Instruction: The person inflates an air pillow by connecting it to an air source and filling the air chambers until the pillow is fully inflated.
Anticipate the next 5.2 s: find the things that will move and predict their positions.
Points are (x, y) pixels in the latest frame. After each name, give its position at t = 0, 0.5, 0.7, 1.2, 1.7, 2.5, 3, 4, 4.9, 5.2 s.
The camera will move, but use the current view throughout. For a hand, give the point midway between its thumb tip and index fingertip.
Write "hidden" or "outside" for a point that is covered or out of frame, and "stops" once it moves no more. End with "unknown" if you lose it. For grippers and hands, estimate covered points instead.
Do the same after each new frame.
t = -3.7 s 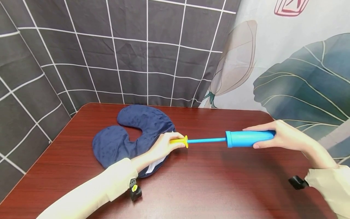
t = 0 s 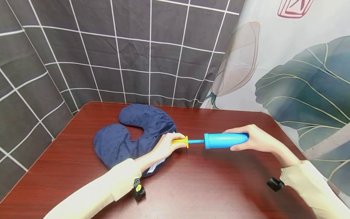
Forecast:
blue hand pump with yellow nozzle: (218, 141) (203, 141) (202, 141) (209, 140) (227, 139) (237, 138) (223, 139) (201, 138) (213, 141) (226, 140)
right hand: (230, 142) (214, 143) (212, 142) (221, 141) (241, 139) (252, 138) (236, 139) (210, 140) (218, 143) (232, 142)

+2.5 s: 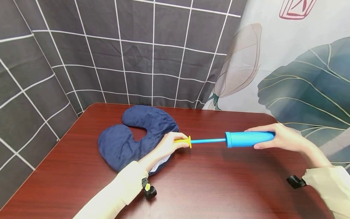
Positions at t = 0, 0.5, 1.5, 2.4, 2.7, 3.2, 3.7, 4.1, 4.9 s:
blue hand pump with yellow nozzle: (239, 139) (225, 140) (203, 139) (215, 141) (229, 141) (243, 141) (237, 144) (226, 145) (203, 144)
right hand: (254, 139) (238, 140) (213, 140) (220, 143) (234, 143) (250, 144) (242, 146) (231, 147) (207, 147)

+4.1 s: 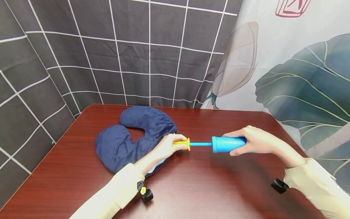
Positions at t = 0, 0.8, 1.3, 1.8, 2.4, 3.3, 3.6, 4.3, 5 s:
blue hand pump with yellow nozzle: (224, 144) (201, 144) (209, 144) (230, 143) (241, 144) (211, 143) (202, 143) (212, 144) (236, 143)
right hand: (229, 146) (206, 146) (214, 146) (235, 144) (246, 146) (214, 145) (205, 145) (216, 146) (241, 146)

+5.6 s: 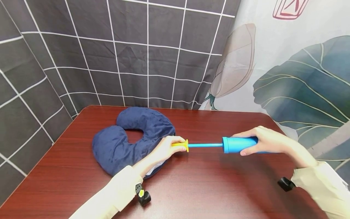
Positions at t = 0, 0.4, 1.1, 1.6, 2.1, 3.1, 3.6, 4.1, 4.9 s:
blue hand pump with yellow nozzle: (235, 145) (224, 144) (205, 142) (199, 144) (210, 144) (242, 144) (231, 145) (215, 144) (200, 144)
right hand: (239, 147) (228, 146) (208, 144) (204, 147) (215, 147) (248, 147) (236, 147) (219, 146) (203, 147)

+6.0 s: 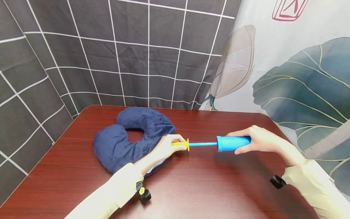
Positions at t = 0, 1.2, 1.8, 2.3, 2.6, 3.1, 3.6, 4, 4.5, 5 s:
blue hand pump with yellow nozzle: (229, 144) (222, 143) (206, 143) (202, 143) (209, 142) (228, 141) (242, 140) (232, 141) (215, 140) (199, 141)
right hand: (234, 146) (226, 145) (208, 145) (205, 145) (213, 144) (234, 143) (247, 142) (236, 142) (218, 142) (201, 142)

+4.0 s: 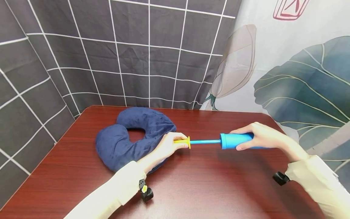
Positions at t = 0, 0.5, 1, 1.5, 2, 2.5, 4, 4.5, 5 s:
blue hand pump with yellow nozzle: (232, 141) (216, 140) (200, 141) (205, 142) (222, 142) (238, 142) (203, 142) (203, 143) (217, 142)
right hand: (236, 143) (218, 142) (202, 142) (208, 144) (226, 143) (243, 143) (205, 144) (205, 145) (220, 144)

